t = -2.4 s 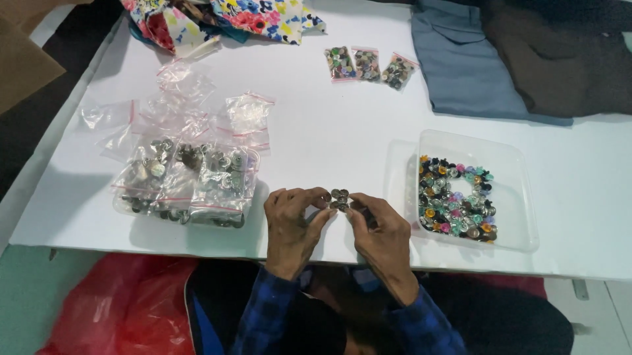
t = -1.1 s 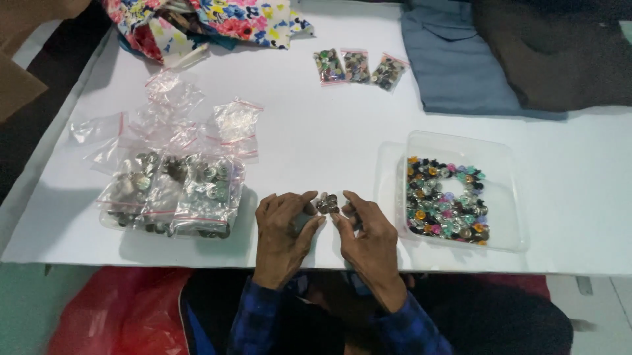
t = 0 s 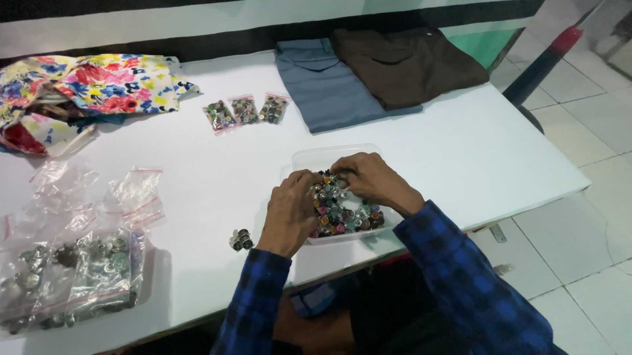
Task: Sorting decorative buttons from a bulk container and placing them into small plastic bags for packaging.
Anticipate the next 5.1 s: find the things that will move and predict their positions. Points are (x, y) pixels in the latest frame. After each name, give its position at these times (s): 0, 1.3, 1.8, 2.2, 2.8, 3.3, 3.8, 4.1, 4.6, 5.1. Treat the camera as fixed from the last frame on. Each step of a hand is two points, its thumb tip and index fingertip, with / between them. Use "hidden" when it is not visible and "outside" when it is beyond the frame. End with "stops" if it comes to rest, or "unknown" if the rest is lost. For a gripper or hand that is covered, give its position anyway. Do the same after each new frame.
left hand: (308, 202)/(324, 182) (320, 195)/(325, 185) (318, 194)/(325, 182) (317, 195)/(325, 187) (315, 196)/(323, 189) (305, 199)/(309, 191) (229, 259)/(225, 252) (230, 259)/(222, 247) (232, 259)/(218, 243) (201, 269)/(192, 241)
right hand: (344, 174)/(331, 174) (338, 173)/(328, 177) (346, 182)/(336, 182) (336, 178)/(330, 172) (337, 179)/(330, 171) (317, 178)/(307, 171) (243, 260)/(240, 250) (239, 256)/(238, 241) (236, 258)/(237, 232) (214, 240)/(199, 230)

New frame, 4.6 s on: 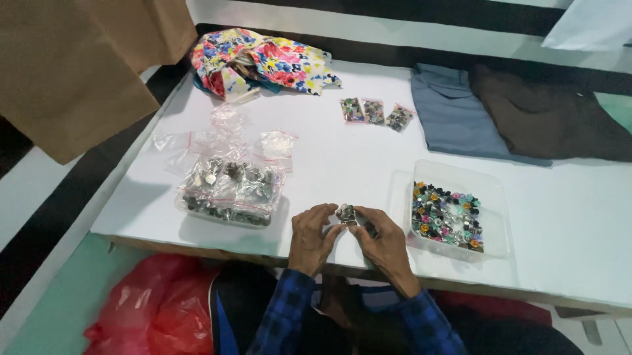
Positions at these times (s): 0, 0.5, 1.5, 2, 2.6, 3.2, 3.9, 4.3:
small clear zip bag: hidden hidden (281, 146) (314, 151) (361, 167) (362, 206) (321, 206) (323, 200)
left hand: (346, 226)/(338, 209) (313, 224)/(316, 199) (329, 226)/(307, 191) (323, 187)/(319, 176) (348, 167)/(345, 159) (358, 213)/(360, 208) (311, 196)/(316, 188) (316, 198)/(319, 189)
right hand: (349, 226)/(356, 206) (341, 203)/(334, 191) (308, 154)/(302, 147) (336, 147)/(335, 151) (375, 178)/(368, 160) (382, 212)/(363, 205) (362, 207)/(345, 205) (360, 206)/(353, 206)

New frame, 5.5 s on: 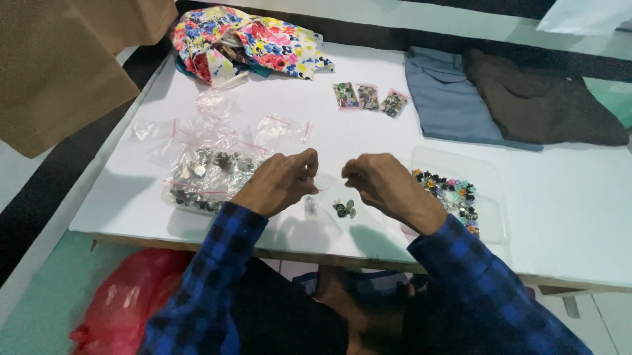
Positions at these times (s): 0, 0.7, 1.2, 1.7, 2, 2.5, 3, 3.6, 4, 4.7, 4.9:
small clear zip bag: (316, 195) (316, 194) (316, 195) (319, 198) (309, 192) (312, 195) (315, 196) (309, 191) (310, 195) (333, 189) (335, 183)
bunch of dark metallic buttons: (345, 209) (341, 208) (338, 208) (334, 208) (334, 208) (334, 208) (312, 208) (306, 202) (306, 206) (328, 204) (332, 197)
left hand: (313, 190)/(314, 175) (311, 189)/(313, 177) (309, 189)/(311, 177) (315, 191)/(316, 178) (305, 187)/(305, 175) (305, 188)/(309, 177) (310, 191)/(312, 179) (303, 188)/(304, 177) (304, 190)/(307, 179) (336, 187)/(325, 174) (344, 171)/(324, 149)
right hand: (350, 182)/(342, 178) (357, 206)/(351, 204) (355, 206)/(347, 204) (335, 179)/(326, 172) (344, 197)/(342, 185) (347, 209)/(340, 203) (338, 185)/(331, 175) (338, 201)/(335, 189) (339, 185)/(335, 174) (332, 192)/(343, 150) (339, 181)/(341, 147)

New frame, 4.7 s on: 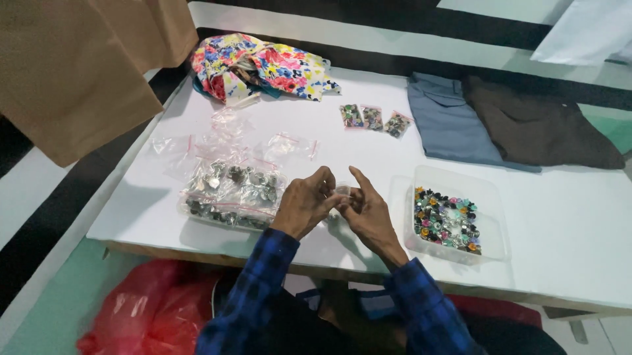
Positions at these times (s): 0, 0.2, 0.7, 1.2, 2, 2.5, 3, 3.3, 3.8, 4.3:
small clear zip bag: (339, 202) (340, 197) (332, 208) (329, 204) (327, 190) (337, 182) (343, 183) (348, 180) (299, 199) (229, 189)
bunch of dark metallic buttons: (334, 216) (337, 210) (330, 213) (328, 211) (334, 193) (348, 183) (348, 182) (349, 180) (301, 197) (225, 188)
left hand: (342, 200)/(332, 187) (350, 185)/(331, 165) (340, 182)/(329, 181) (338, 178)/(327, 179) (307, 168)/(306, 166) (314, 170)/(315, 171) (324, 179)/(324, 180) (327, 182)/(327, 183) (281, 225)/(254, 215) (214, 205)/(188, 195)
right hand: (338, 205)/(350, 166) (345, 195)/(347, 163) (341, 187)/(336, 185) (336, 187)/(332, 184) (337, 195)/(348, 171) (340, 191)/(348, 179) (351, 181)/(356, 170) (357, 181)/(357, 174) (303, 185)/(311, 176) (223, 177)/(222, 159)

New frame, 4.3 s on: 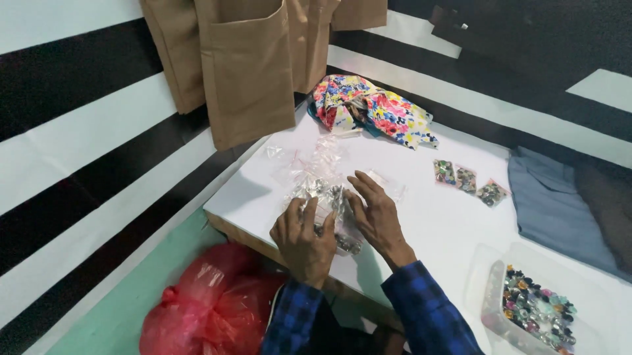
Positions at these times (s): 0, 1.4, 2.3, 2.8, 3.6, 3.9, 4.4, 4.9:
small clear zip bag: (336, 202) (339, 203) (359, 214) stops
bunch of dark metallic buttons: (338, 200) hidden (360, 214) stops
left hand: (333, 212)/(317, 197) (354, 215)/(352, 205) (522, 274)/(541, 264) (525, 297)/(532, 293) (535, 276)/(570, 266) (539, 278)/(571, 264) (539, 265)/(569, 260) (527, 278)/(545, 277)
right hand: (346, 191)/(346, 176) (362, 196)/(362, 182) (541, 315)/(532, 304) (588, 302)/(569, 293) (556, 305)/(551, 303) (540, 312)/(535, 307) (544, 310)/(534, 304) (589, 331)/(573, 320)

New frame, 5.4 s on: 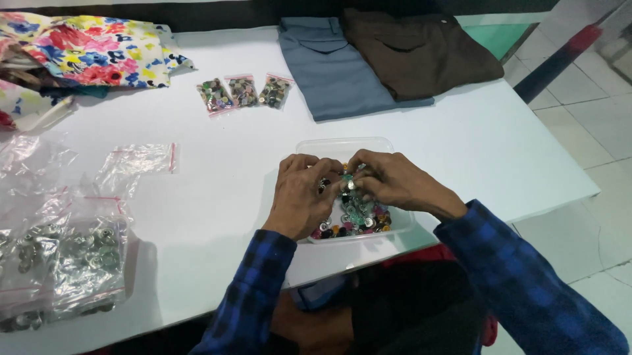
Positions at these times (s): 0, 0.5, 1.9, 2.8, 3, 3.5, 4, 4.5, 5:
small silver button: (350, 183) (339, 169) (280, 189) (226, 214) stops
left hand: (338, 185)/(343, 172) (332, 178)/(337, 172) (275, 189)/(271, 182) (222, 219)/(219, 207) stops
right hand: (357, 183)/(345, 177) (351, 185)/(342, 177) (283, 193)/(277, 180) (235, 213)/(230, 202) stops

